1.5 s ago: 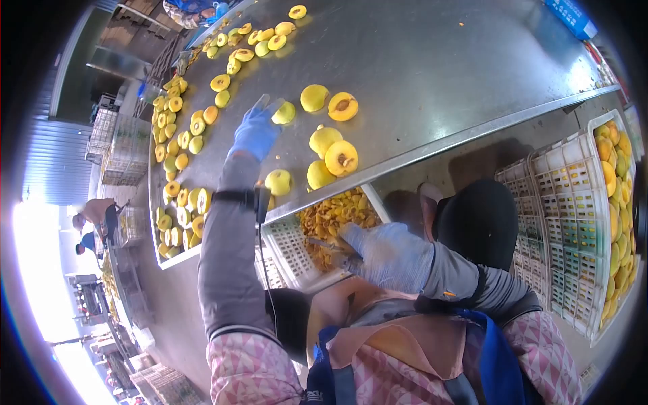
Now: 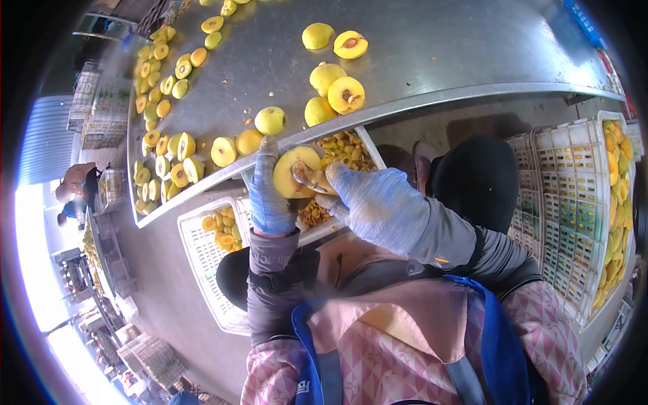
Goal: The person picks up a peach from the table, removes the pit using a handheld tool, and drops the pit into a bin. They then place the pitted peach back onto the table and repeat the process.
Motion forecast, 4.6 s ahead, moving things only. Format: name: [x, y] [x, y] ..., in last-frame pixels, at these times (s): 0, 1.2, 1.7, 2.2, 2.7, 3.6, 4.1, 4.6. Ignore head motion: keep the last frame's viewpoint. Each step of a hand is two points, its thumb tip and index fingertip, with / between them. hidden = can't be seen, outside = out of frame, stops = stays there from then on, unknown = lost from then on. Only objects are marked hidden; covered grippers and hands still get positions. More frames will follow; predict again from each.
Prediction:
pitting tool with metal loop and wooden handle: [314, 180] [321, 177] [318, 184] [313, 199] [324, 209] [327, 162] [319, 156] [319, 172]
yellow-green peach half: [297, 172] [305, 168] [305, 169] [297, 185] hidden hidden hidden hidden
yellow-green peach half: [318, 36] [318, 36] [318, 36] [318, 36] [318, 36] [288, 137] [292, 155] [300, 161]
left hand: [275, 152]/[285, 141] [265, 147]/[305, 139] [287, 157]/[294, 149] [261, 166]/[297, 156] [199, 199]/[194, 192] [267, 124]/[285, 106] [260, 148]/[276, 119] [269, 150]/[293, 128]
right hand: [323, 206]/[334, 183] [324, 203]/[328, 181] [323, 206]/[318, 196] [322, 202]/[320, 202] [341, 226]/[344, 201] [337, 184]/[347, 170] [321, 179]/[333, 158] [322, 194]/[334, 169]

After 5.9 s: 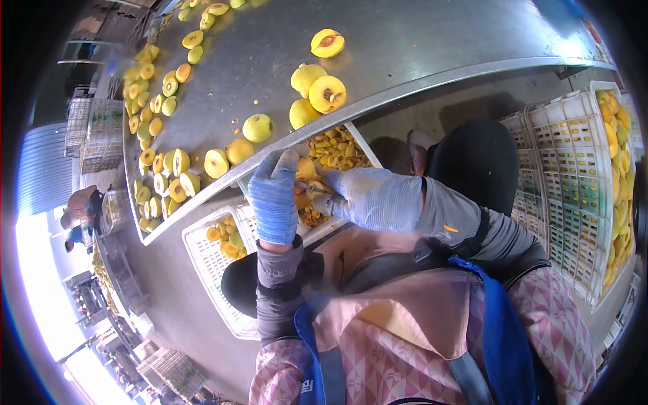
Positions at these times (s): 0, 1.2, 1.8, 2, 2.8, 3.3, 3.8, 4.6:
pitting tool with metal loop and wooden handle: [317, 188] [320, 190] [319, 188] [314, 192] [320, 198] [312, 202] [321, 226] [351, 131]
yellow-green peach half: [305, 176] [312, 176] [310, 175] [306, 176] [312, 184] [295, 191] [209, 269] hidden
yellow peach half with red center: [327, 43] [327, 43] [327, 43] [327, 43] [327, 43] [327, 43] [327, 43] [299, 67]
left hand: [289, 151]/[297, 152] [303, 161]/[312, 158] [295, 157]/[306, 158] [289, 159]/[301, 158] [300, 164]/[315, 169] [270, 164]/[295, 163] [201, 249]/[197, 244] [303, 63]/[301, 44]
right hand: [319, 211]/[327, 197] [324, 203]/[335, 189] [325, 205]/[331, 187] [323, 210]/[323, 186] [330, 211]/[330, 190] [321, 196]/[326, 224] [338, 240]/[348, 220] [353, 152]/[349, 126]

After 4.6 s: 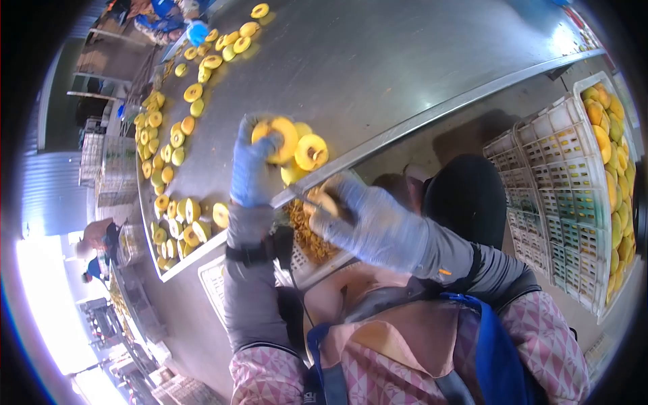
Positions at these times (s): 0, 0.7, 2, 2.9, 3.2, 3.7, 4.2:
pitting tool with metal loop and wooden handle: [315, 202] [286, 230] [294, 237] [303, 259] [304, 262] [307, 232] [292, 225]
yellow peach half with red center: [275, 140] [271, 226] [280, 224] [231, 281] hidden hidden hidden
yellow-green peach half: [301, 133] [301, 133] [301, 133] [301, 133] [301, 133] [260, 141] [267, 217]
left hand: [278, 136]/[277, 115] [262, 221]/[256, 206] [257, 220]/[268, 206] [215, 270]/[224, 260] [226, 229]/[216, 209] [264, 157]/[264, 127] [240, 221]/[251, 193]
right hand: [315, 223]/[316, 195] [289, 251]/[297, 227] [296, 255]/[296, 234] [311, 270]/[315, 251] [317, 274]/[320, 255] [311, 254]/[317, 229] [294, 246]/[300, 220]

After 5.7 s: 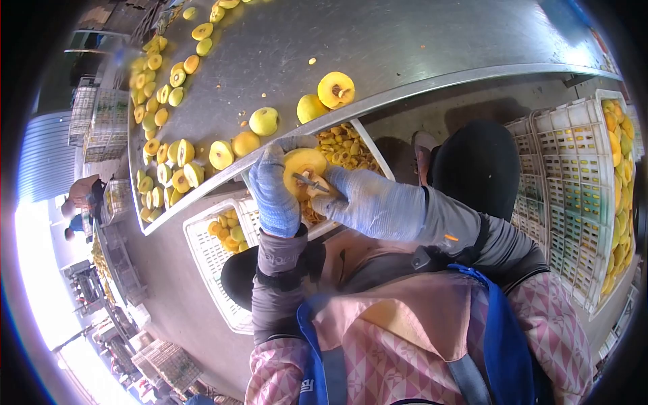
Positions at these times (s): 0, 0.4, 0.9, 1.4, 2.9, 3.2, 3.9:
pitting tool with metal loop and wooden handle: [314, 184] [316, 173] [317, 173] [307, 189] [308, 191] [306, 192] [309, 198]
yellow-green peach half: [303, 172] [304, 157] [304, 159] [301, 175] [288, 195] [262, 216] hidden
left hand: [271, 150]/[301, 143] [287, 147]/[295, 137] [291, 153]/[286, 142] [287, 171]/[295, 155] [257, 180]/[288, 169] [232, 202]/[263, 190] [185, 257]/[185, 244]
right hand: [314, 208]/[319, 188] [311, 192]/[312, 196] [319, 185]/[322, 176] [311, 198]/[317, 195] [309, 194]/[317, 195] [303, 209]/[319, 196] [314, 205]/[322, 189]

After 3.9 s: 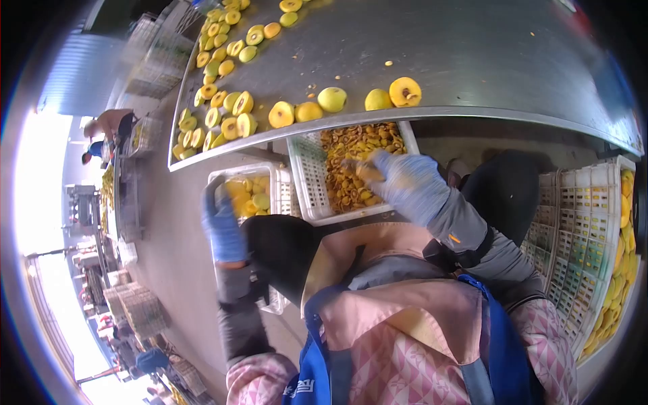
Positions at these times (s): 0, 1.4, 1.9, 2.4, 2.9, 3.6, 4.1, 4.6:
pitting tool with metal loop and wooden handle: [363, 170] [401, 130] [403, 120] [399, 124] [390, 136] [368, 145] [366, 156] [365, 166]
yellow peach half with dark pit: [405, 92] [356, 146] [369, 142] [361, 157] [370, 156] [346, 146] [349, 153] [349, 160]
left hand: [221, 190]/[224, 179] [327, 119]/[357, 111] [347, 119]/[359, 109] [343, 139]/[358, 123] [368, 138]/[376, 121] [344, 133]/[342, 116] [355, 140]/[348, 127] [334, 129]/[357, 133]
right hand: [366, 177]/[377, 166] [386, 142]/[379, 141] [389, 134]/[386, 129] [387, 143]/[393, 123] [377, 152]/[383, 131] [360, 169]/[372, 146] [361, 176]/[375, 160] [361, 181]/[370, 171]

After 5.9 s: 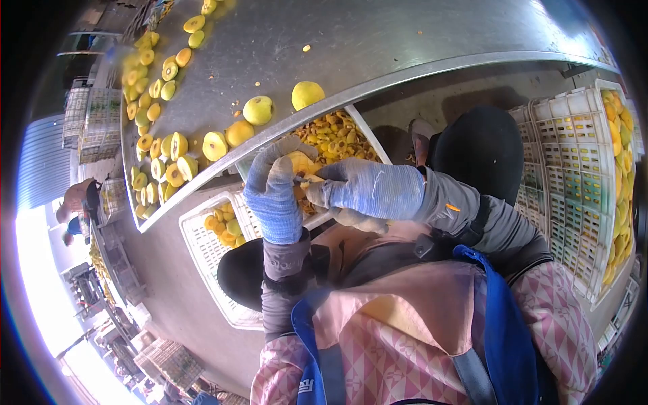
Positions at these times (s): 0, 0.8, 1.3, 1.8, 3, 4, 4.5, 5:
pitting tool with metal loop and wooden handle: [310, 181] [314, 177] [308, 179] [304, 181] [324, 161] [305, 158] [309, 161] [313, 142]
yellow-green peach half: [308, 96] [308, 96] [308, 96] [308, 96] [306, 88] [283, 159] [286, 162] [306, 172]
left hand: [280, 158]/[294, 144] [285, 161]/[278, 144] [285, 163]/[283, 146] [268, 165]/[285, 145] [296, 106]/[310, 77] [257, 153]/[266, 131] [258, 149]/[265, 130] [286, 157]/[286, 132]
right hand: [310, 182]/[320, 207] [313, 194]/[327, 178] [307, 188]/[311, 191] [305, 186]/[314, 207] [332, 177]/[341, 160] [301, 184]/[316, 160] [311, 187]/[320, 159] [309, 168]/[306, 138]

